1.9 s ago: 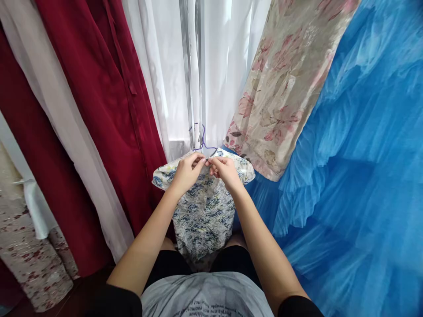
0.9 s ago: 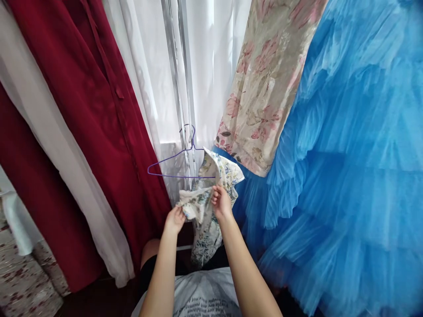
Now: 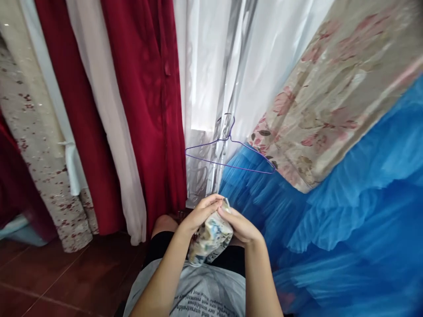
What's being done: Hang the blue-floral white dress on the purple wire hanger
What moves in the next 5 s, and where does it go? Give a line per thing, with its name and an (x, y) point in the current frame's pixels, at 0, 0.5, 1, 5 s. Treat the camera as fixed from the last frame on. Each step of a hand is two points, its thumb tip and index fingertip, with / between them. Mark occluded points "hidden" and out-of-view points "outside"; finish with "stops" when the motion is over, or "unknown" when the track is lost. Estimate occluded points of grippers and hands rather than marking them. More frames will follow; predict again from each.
blue-floral white dress: (210, 236) (232, 225) (205, 203) (205, 195)
left hand: (222, 202)/(226, 203) (197, 216)/(187, 214) unknown
right hand: (219, 206)/(212, 207) (262, 203)/(263, 203) (243, 176)/(240, 163) (215, 200)/(216, 208)

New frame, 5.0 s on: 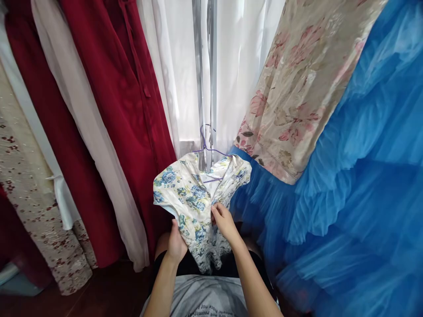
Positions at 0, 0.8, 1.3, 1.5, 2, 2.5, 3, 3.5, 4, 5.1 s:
blue-floral white dress: (200, 204) (201, 203) (206, 203) (206, 204) (203, 204) (205, 210) (200, 205) (215, 217) (219, 232) (217, 204)
right hand: (210, 207)/(213, 215) (209, 206)/(210, 215) (219, 218)/(217, 226) (219, 217)/(215, 222) (213, 189)/(213, 194) (210, 163)/(210, 168) (211, 182)/(212, 190) (235, 195)/(232, 203) (223, 201)/(216, 208) (224, 159)/(226, 163)

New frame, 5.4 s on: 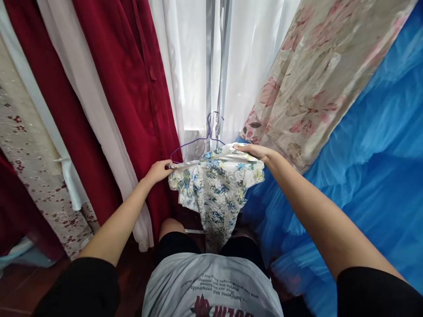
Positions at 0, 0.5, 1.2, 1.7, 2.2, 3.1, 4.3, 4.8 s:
blue-floral white dress: (215, 192) (213, 196) (180, 206) (194, 199) (208, 190) (210, 195) (217, 197) (214, 189)
purple wire hanger: (206, 144) (206, 144) (164, 140) (222, 151) (224, 139) (229, 143) stops
left hand: (174, 171)/(172, 170) (187, 143)/(183, 144) (182, 133)/(181, 148) unknown
right hand: (233, 150)/(232, 154) (244, 155)/(241, 161) (211, 186)/(201, 162) (233, 177)/(236, 151) (239, 163)/(239, 137) (217, 201)/(220, 212) (224, 157)/(222, 166) (218, 170)/(217, 179)

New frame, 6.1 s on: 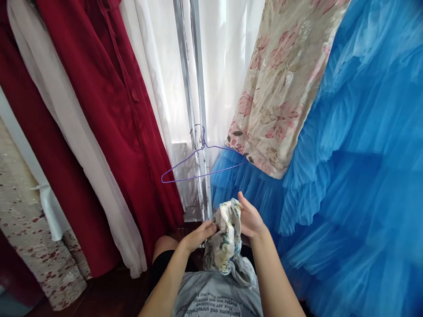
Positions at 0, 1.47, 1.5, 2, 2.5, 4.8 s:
blue-floral white dress: (227, 242) (195, 204) (196, 205) (207, 202) (208, 205) (196, 205)
left hand: (216, 226)/(222, 226) (179, 165)/(178, 162) (181, 163)/(179, 161) (177, 156)/(172, 155) (180, 158)/(181, 168) (193, 235)/(195, 220)
right hand: (235, 193)/(224, 211) (218, 181)/(218, 184) (219, 183)/(217, 183) (244, 166)/(250, 172) (241, 159)/(233, 166) (206, 207)/(208, 213)

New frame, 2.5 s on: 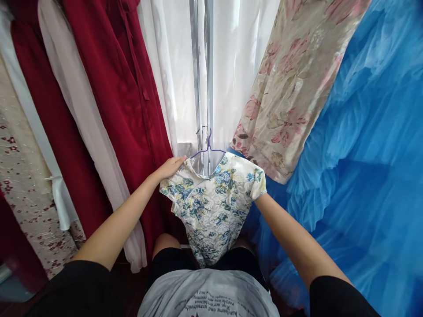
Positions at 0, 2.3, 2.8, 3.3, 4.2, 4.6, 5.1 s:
blue-floral white dress: (211, 204) (199, 204) (197, 205) (197, 209) (200, 199) (200, 209) (195, 197)
left hand: (187, 157)/(186, 167) (196, 232)/(198, 219) (193, 231)/(194, 226) (180, 224)/(178, 219) (208, 223)/(208, 226) (198, 165)/(201, 159) (149, 157)/(151, 161)
right hand: (246, 161)/(238, 168) (210, 206)/(210, 213) (208, 210)/(210, 212) (211, 215)/(214, 225) (200, 157)/(199, 163) (206, 160)/(206, 167) (203, 187)/(207, 193)

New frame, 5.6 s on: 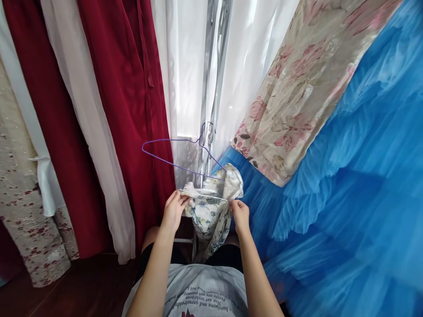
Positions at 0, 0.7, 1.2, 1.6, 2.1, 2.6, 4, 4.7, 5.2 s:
blue-floral white dress: (211, 211) (231, 223) (203, 202) (201, 195) (201, 194) (201, 202) (209, 193) (201, 200) (201, 197)
purple wire hanger: (192, 154) (192, 154) (192, 154) (192, 154) (192, 154) (192, 154) (227, 143) (215, 150) (215, 150)
left hand: (181, 191)/(182, 192) (215, 229)/(212, 228) (176, 187)/(168, 193) (162, 162)/(161, 163) (167, 152)/(169, 152) (184, 142)/(176, 152) (170, 151)/(185, 159) (180, 204)/(178, 199) (186, 210)/(184, 204)
right hand: (229, 197)/(230, 204) (244, 194)/(243, 196) (219, 158)/(216, 154) (223, 158)/(217, 152) (224, 157)/(220, 155) unknown

